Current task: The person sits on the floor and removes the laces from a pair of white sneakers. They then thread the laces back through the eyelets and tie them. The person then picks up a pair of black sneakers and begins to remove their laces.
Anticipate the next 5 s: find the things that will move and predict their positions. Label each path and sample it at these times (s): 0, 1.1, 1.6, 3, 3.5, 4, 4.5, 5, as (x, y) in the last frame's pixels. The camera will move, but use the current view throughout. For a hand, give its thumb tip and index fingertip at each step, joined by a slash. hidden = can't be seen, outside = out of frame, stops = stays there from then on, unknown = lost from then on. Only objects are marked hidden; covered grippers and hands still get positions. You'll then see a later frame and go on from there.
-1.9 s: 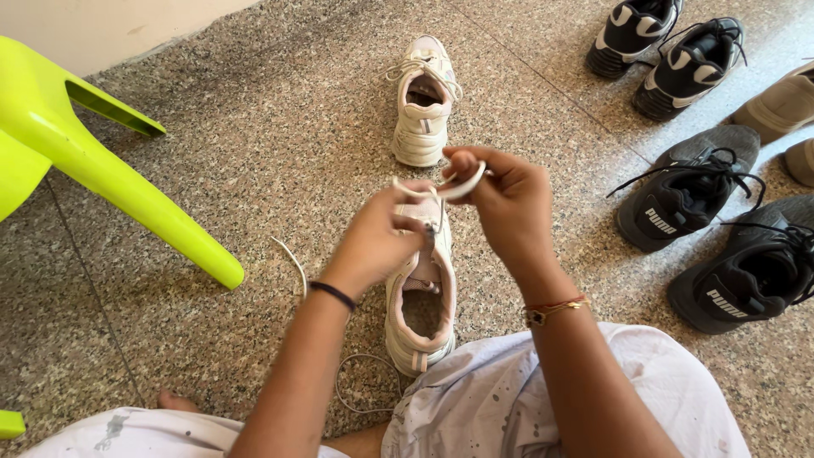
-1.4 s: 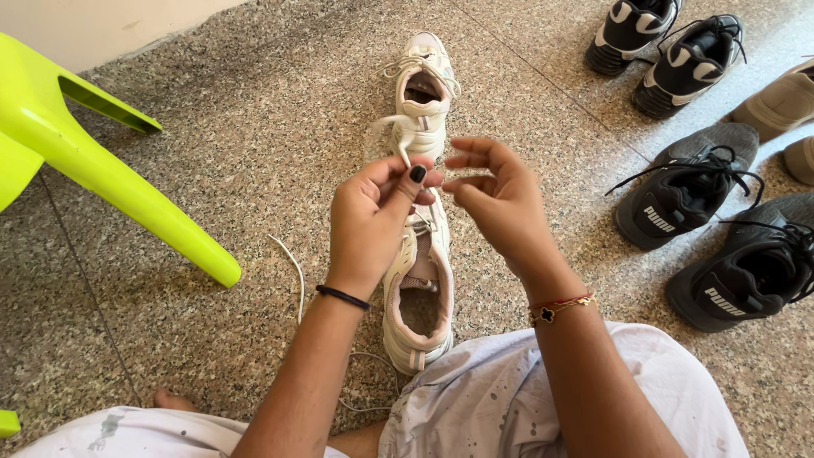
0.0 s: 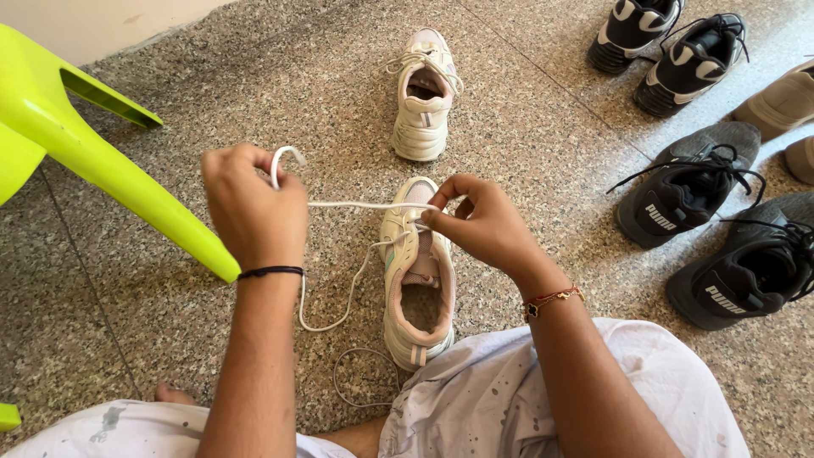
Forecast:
white shoelace: (362, 205) (394, 231) (373, 212) (423, 219) (414, 226) (423, 231) stops
left hand: (284, 176)/(274, 179) (367, 229)/(353, 240) (309, 155)/(326, 145) (423, 211)/(427, 191) (414, 225)/(413, 219) (424, 237)/(419, 229) (428, 242)/(425, 237) (432, 237)/(432, 232)
right hand: (432, 222)/(442, 220) (439, 214)/(442, 208) (426, 212)/(426, 211) (429, 201)/(432, 190) (432, 270)/(453, 235) (446, 239)/(452, 244) (449, 225)/(448, 237) (449, 232)/(455, 240)

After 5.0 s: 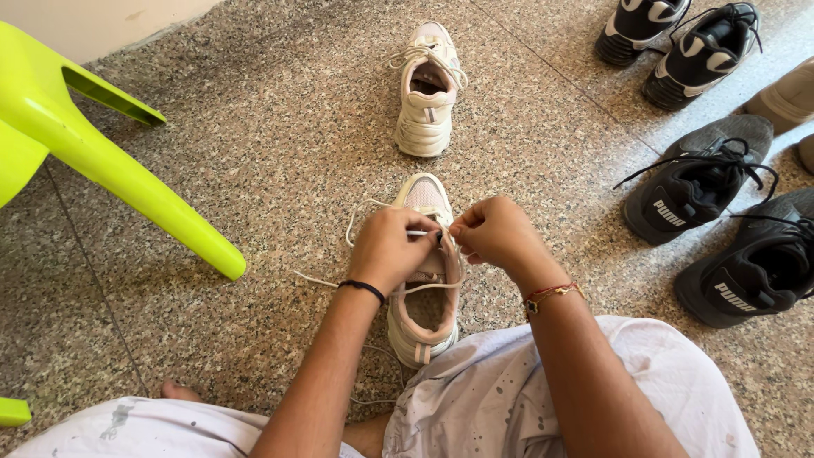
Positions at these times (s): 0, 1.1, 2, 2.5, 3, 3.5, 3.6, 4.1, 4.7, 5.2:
white shoelace: (426, 230) (434, 192) (434, 188) (435, 182) (417, 172) (410, 185) (410, 184) (386, 214) (414, 281) (442, 185)
left hand: (436, 234)/(436, 229) (391, 171)/(396, 150) (446, 191)/(460, 182) (425, 194)/(429, 140) (313, 125)/(336, 111) (294, 128)/(332, 121) (288, 127)/(325, 126) (248, 161)/(250, 161) (420, 213)/(436, 195) (400, 208)/(414, 209)
right hand: (453, 230)/(460, 237) (463, 159)/(465, 145) (451, 241)/(448, 233) (450, 222)/(464, 239) (453, 211)/(467, 217) (442, 214)/(455, 211) (442, 213)/(455, 210) (444, 199)/(452, 190) (436, 280)/(430, 273) (517, 157)/(522, 150)

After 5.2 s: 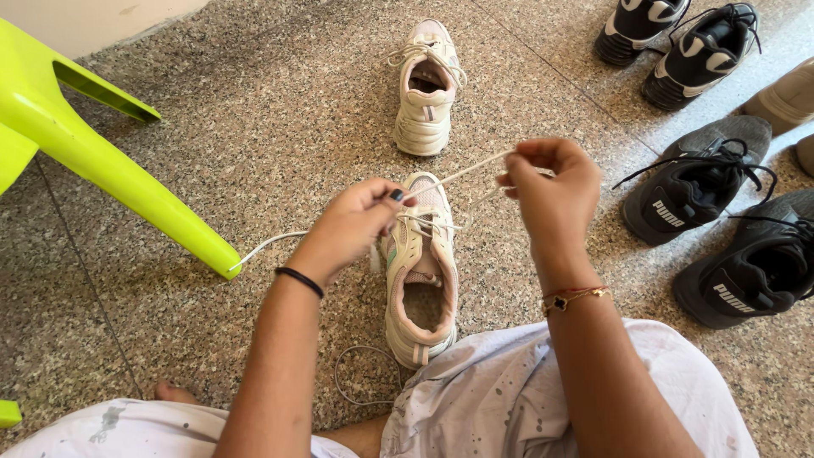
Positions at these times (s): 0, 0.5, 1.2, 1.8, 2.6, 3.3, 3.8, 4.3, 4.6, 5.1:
white shoelace: (439, 183) (434, 182) (423, 173) (420, 176) (449, 214) (464, 186) (451, 211) stops
left hand: (396, 206)/(410, 207) (363, 202)/(366, 193) (381, 181)/(402, 160) (374, 180)/(394, 158) (408, 187)/(405, 185) (440, 241)/(414, 198) (410, 254)/(411, 243) (397, 243)/(401, 240) stops
right hand: (514, 155)/(519, 148) (539, 156)/(548, 153) (397, 244)/(413, 232) (433, 190)/(432, 171) (478, 218)/(503, 219) (449, 192)/(455, 191) (429, 233)/(444, 231) (422, 233)/(439, 239) (423, 236)/(435, 238) (420, 230)/(431, 228)

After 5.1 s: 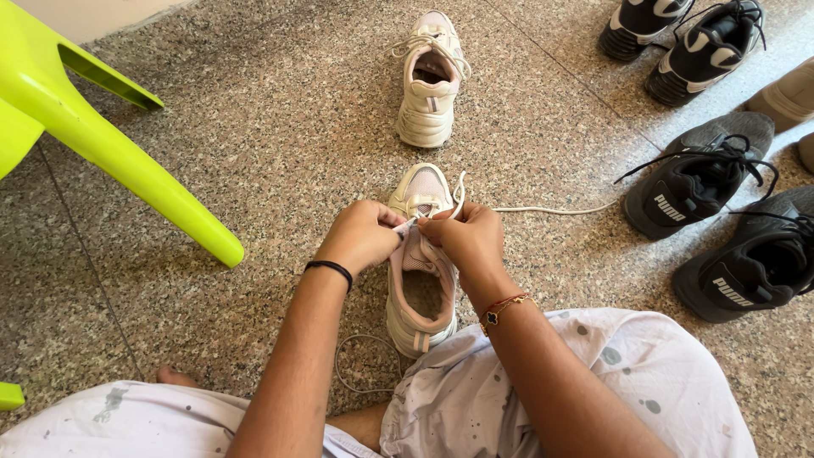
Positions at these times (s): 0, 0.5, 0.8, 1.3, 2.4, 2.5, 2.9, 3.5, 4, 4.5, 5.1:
white shoelace: (457, 206) (450, 206) (429, 224) (409, 168) (372, 201) (371, 202) (365, 198) (378, 211) (422, 204) (454, 176) (456, 195)
left hand: (401, 234)/(402, 231) (396, 226)/(395, 228) (369, 194)/(371, 196) (339, 124)/(371, 131) (266, 106)/(279, 111) (250, 99)/(270, 106) (261, 103)/(250, 109) (354, 198)/(292, 159) (410, 186)/(418, 196) (465, 215)/(460, 213) (414, 208)/(425, 184)
right hand: (424, 223)/(435, 221) (425, 228)/(439, 218) (466, 191)/(469, 187) (412, 199)/(414, 193) (457, 223)/(449, 207) (461, 231)/(446, 215) (452, 229)/(457, 223) (438, 213)/(438, 193) (459, 168)/(451, 160) (496, 142)/(484, 124) (509, 172)/(540, 144)

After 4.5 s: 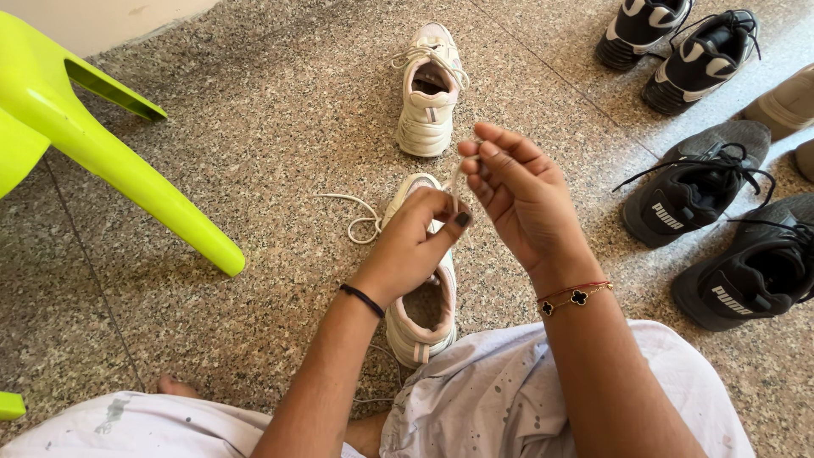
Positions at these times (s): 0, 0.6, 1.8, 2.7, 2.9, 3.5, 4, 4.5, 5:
white shoelace: (452, 182) (454, 201) (409, 237) (402, 233) (394, 218) (417, 177) (382, 215) (342, 231) (354, 241)
left hand: (463, 221)/(457, 218) (412, 214)/(423, 190) (398, 257)/(400, 247) (374, 221)/(378, 223) (358, 181)/(368, 183) (421, 221)/(435, 208) (356, 157)/(378, 164) (192, 165)/(207, 193) (292, 227)/(226, 202)
right hand: (493, 149)/(481, 130) (507, 177)/(537, 149) (420, 249)/(425, 241) (421, 229)/(430, 229) (427, 203)/(435, 205) (436, 179)/(419, 169) (426, 216)/(411, 205) (429, 230)/(411, 223) (430, 230)/(412, 224)

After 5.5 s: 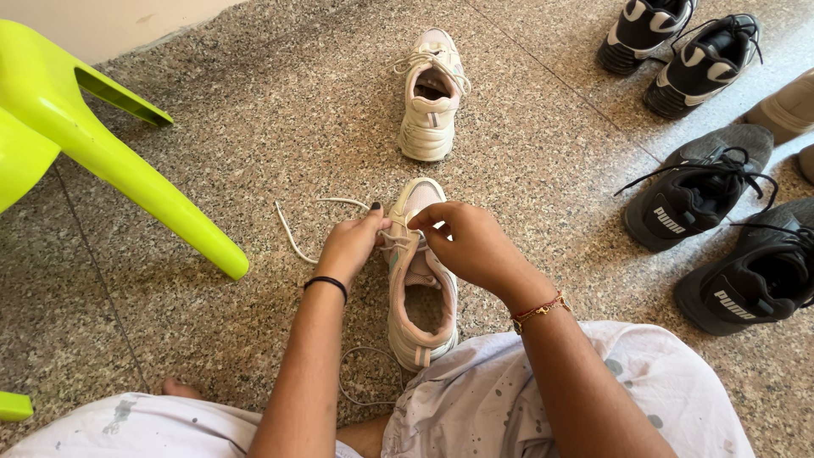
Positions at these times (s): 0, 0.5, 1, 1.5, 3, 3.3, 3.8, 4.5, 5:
white shoelace: (369, 223) (396, 205) (395, 215) (386, 219) (412, 228) (404, 227) (404, 231) (411, 219) (414, 195)
left hand: (380, 208)/(393, 224) (370, 176)/(389, 170) (375, 187)/(378, 170) (347, 181)/(339, 170) (414, 248)/(408, 242) (421, 245)/(401, 247) (420, 246)/(409, 254) (427, 244)/(396, 212) (429, 211)/(431, 195)
right hand: (428, 231)/(415, 226) (426, 217)/(420, 188) (437, 201)/(449, 201) (456, 178)/(453, 197) (434, 251)/(444, 261) (434, 247)/(445, 259) (444, 244)/(445, 253) (466, 222)/(464, 226) (476, 201)/(455, 174)

